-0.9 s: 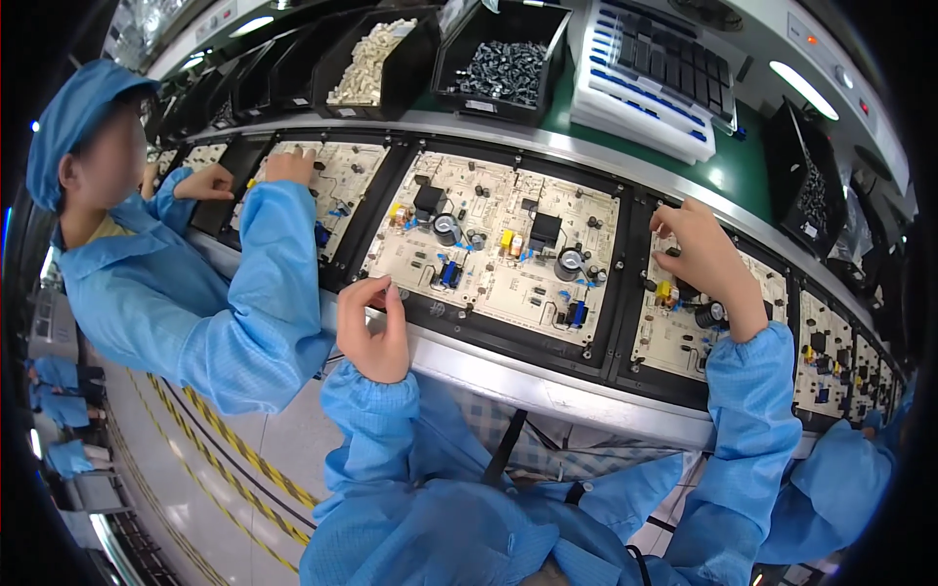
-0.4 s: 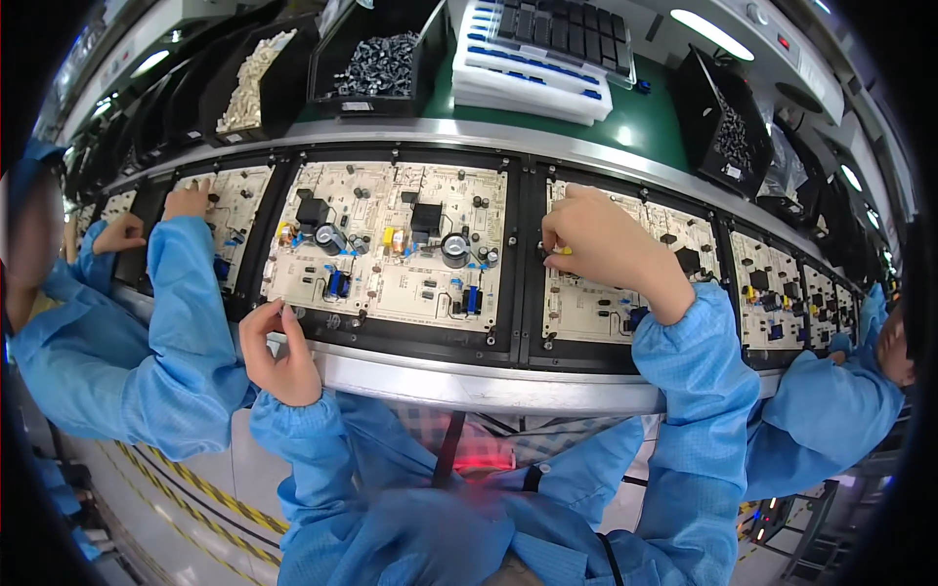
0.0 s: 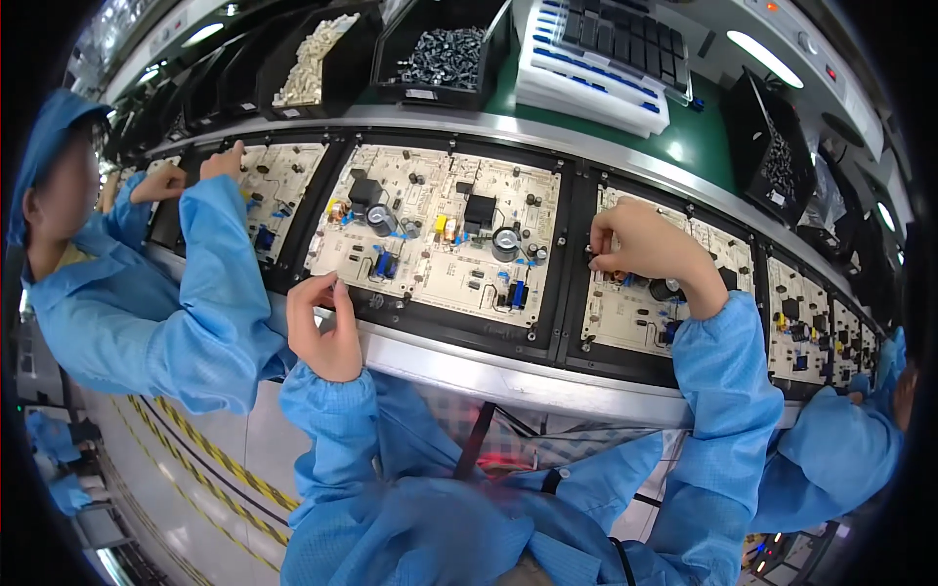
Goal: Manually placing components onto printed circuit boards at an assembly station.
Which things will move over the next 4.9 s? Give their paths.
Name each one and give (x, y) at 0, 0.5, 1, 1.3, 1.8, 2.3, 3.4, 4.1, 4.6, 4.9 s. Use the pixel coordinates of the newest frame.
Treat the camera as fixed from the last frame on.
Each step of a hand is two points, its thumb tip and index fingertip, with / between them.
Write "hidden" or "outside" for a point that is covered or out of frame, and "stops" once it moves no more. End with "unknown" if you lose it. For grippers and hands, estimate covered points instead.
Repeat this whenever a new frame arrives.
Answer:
small dark capacitor: (336, 277) (335, 281) (342, 281) (341, 282) (346, 282) (352, 281) (352, 283) (407, 289) (613, 349) (700, 372)
left hand: (336, 285)/(331, 278) (335, 287)/(330, 279) (341, 288)/(336, 278) (344, 290)/(336, 282) (347, 290)/(342, 280) (352, 290)/(345, 280) (357, 289)/(348, 278) (406, 321)/(403, 274) (612, 469)/(633, 451) (603, 465)/(632, 448)
right hand: (597, 265)/(607, 255) (600, 255)/(605, 246) (607, 250)/(610, 243) (604, 251)/(607, 244) (603, 251)/(609, 249) (602, 253)/(605, 247) (670, 302)/(643, 262) (539, 481)/(518, 462) (614, 462)/(599, 467) (606, 465)/(594, 461)

